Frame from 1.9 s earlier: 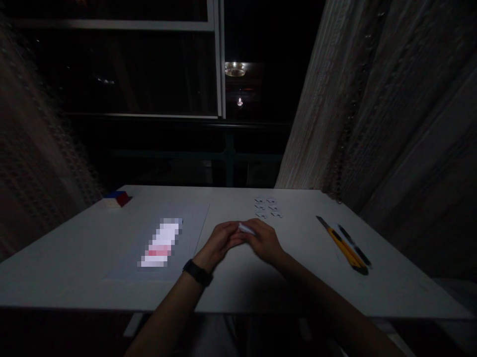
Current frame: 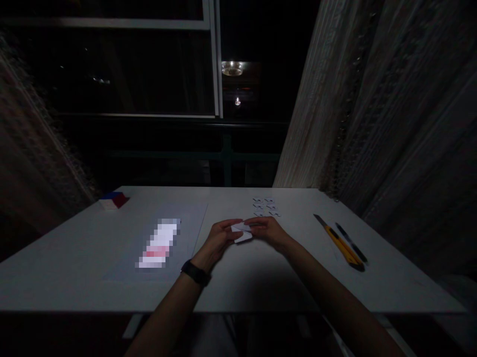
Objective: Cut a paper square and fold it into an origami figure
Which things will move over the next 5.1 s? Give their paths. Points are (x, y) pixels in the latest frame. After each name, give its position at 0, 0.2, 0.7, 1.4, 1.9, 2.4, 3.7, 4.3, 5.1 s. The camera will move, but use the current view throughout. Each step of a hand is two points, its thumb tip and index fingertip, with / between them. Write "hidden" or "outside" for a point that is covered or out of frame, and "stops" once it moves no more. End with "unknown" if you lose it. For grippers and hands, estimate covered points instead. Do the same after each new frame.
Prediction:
folded white origami paper: (242, 233) (241, 232) (241, 235) (245, 239) (244, 239) (243, 240) (242, 240) (243, 243) (248, 247)
left hand: (242, 234)/(241, 221) (242, 233)/(241, 221) (243, 227)/(240, 222) (247, 234)/(240, 231) (247, 235)/(241, 230) (248, 237)/(240, 231) (242, 227)/(241, 230) (244, 229)/(242, 233) (248, 236)/(251, 239)
right hand: (251, 232)/(245, 224) (249, 234)/(246, 229) (246, 235)/(244, 232) (246, 229)/(247, 231) (246, 228)/(249, 231) (245, 229)/(246, 233) (241, 237)/(245, 226) (242, 240)/(248, 229) (246, 242)/(250, 230)

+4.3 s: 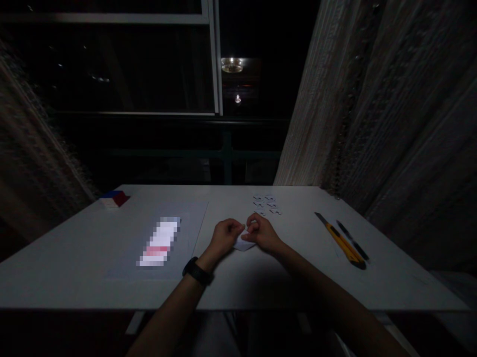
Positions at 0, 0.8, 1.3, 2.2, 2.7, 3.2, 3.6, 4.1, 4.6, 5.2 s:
folded white origami paper: (244, 241) (249, 245) (249, 246) (253, 248) (253, 248) (255, 250) (254, 249) (253, 249) (253, 250) (253, 254)
left hand: (245, 228)/(243, 231) (248, 234)/(252, 237) (248, 233)/(247, 239) (250, 234)/(252, 238) (249, 233)/(253, 236) (252, 235)/(257, 239) (250, 235)/(251, 242) (250, 234)/(252, 237) (250, 234)/(248, 244) (251, 239)/(250, 247)
right hand: (242, 238)/(248, 227) (246, 241)/(250, 228) (246, 243)/(249, 229) (249, 242)/(248, 229) (250, 242)/(246, 227) (252, 242)/(247, 228) (251, 241)/(247, 227) (250, 245)/(247, 229) (254, 240)/(252, 227) (254, 252)/(245, 232)

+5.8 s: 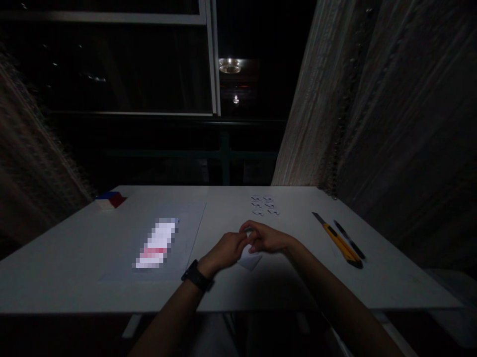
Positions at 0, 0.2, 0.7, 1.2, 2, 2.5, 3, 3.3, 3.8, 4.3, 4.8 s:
folded white origami paper: (250, 257) (250, 257) (249, 258) (248, 258) (247, 256) (247, 256) (246, 256) (247, 256) (247, 256) (247, 255) (241, 232)
left hand: (249, 241)/(248, 247) (249, 241)/(249, 247) (250, 242)/(248, 249) (249, 242)/(248, 249) (248, 239)/(248, 246) (248, 239)/(249, 245) (247, 238)/(247, 245) (247, 239)/(247, 245) (248, 239)/(247, 247) (248, 239)/(248, 247) (236, 221)/(235, 234)
right hand: (251, 256)/(242, 235) (251, 256)/(242, 235) (252, 251)/(242, 235) (252, 249)/(244, 235) (249, 254)/(239, 233) (249, 254)/(239, 233) (248, 255)/(239, 232) (249, 255)/(238, 233) (249, 250)/(241, 230) (252, 247)/(245, 229) (249, 226)/(247, 214)

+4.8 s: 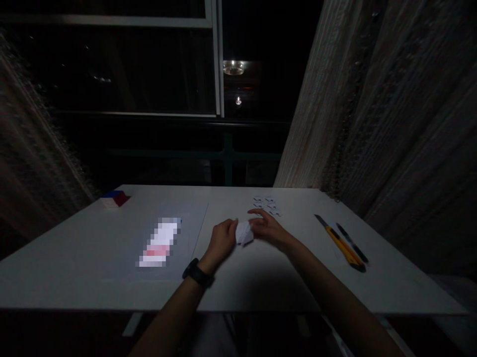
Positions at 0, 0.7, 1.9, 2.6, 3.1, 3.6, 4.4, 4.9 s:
left hand: (239, 222)/(238, 234) (241, 225)/(242, 230) (246, 230)/(245, 233) (249, 231)/(248, 237) (249, 234)/(246, 227) (246, 228)/(239, 227) (247, 229)/(244, 223) (249, 230)/(244, 224)
right hand: (252, 227)/(250, 214) (247, 235)/(243, 230) (247, 242)/(242, 236) (246, 244)/(244, 243) (245, 238)/(243, 236) (243, 236)/(241, 230) (246, 230)/(246, 223) (245, 232)/(248, 225)

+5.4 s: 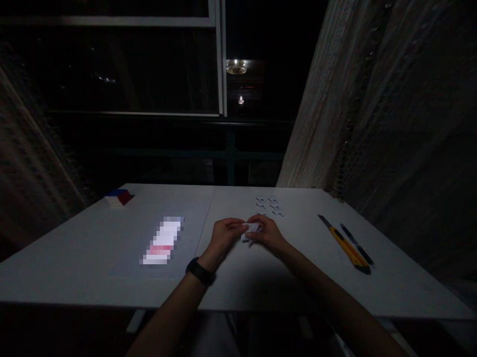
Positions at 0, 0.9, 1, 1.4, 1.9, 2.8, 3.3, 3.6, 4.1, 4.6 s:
folded white origami paper: (251, 232) (250, 233) (250, 233) (250, 235) (250, 239) stops
left hand: (249, 228)/(245, 224) (249, 228)/(245, 223) (249, 227)/(245, 223) (249, 229)/(244, 226) (250, 234)/(246, 231) (251, 234)/(248, 231) (245, 224)/(241, 218) (212, 215)/(204, 207) (230, 216)/(230, 216) (249, 232)/(247, 234)
right hand: (247, 236)/(250, 225) (249, 228)/(248, 225) (249, 228)/(248, 225) (248, 237)/(245, 224) (244, 243)/(242, 227) (244, 245)/(243, 227) (244, 241)/(244, 227) (244, 239)/(243, 228) (244, 240)/(245, 224) (246, 244)/(242, 224)

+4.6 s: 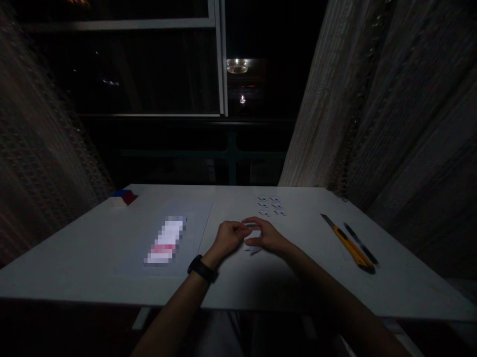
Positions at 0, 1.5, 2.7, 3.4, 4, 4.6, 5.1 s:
folded white origami paper: (253, 240) (251, 228) (252, 221) (247, 214) (248, 219) stops
left hand: (251, 231)/(249, 233) (246, 222)/(244, 225) (248, 223)/(246, 224) (244, 218)/(242, 219) (249, 226)/(247, 235) (252, 226)/(247, 234) (253, 227)/(249, 234)
right hand: (248, 243)/(245, 223) (247, 234)/(247, 215) (247, 230)/(251, 211) (248, 219)/(244, 220) (245, 221)/(247, 226) (247, 225)/(250, 220) (248, 224)/(252, 216)

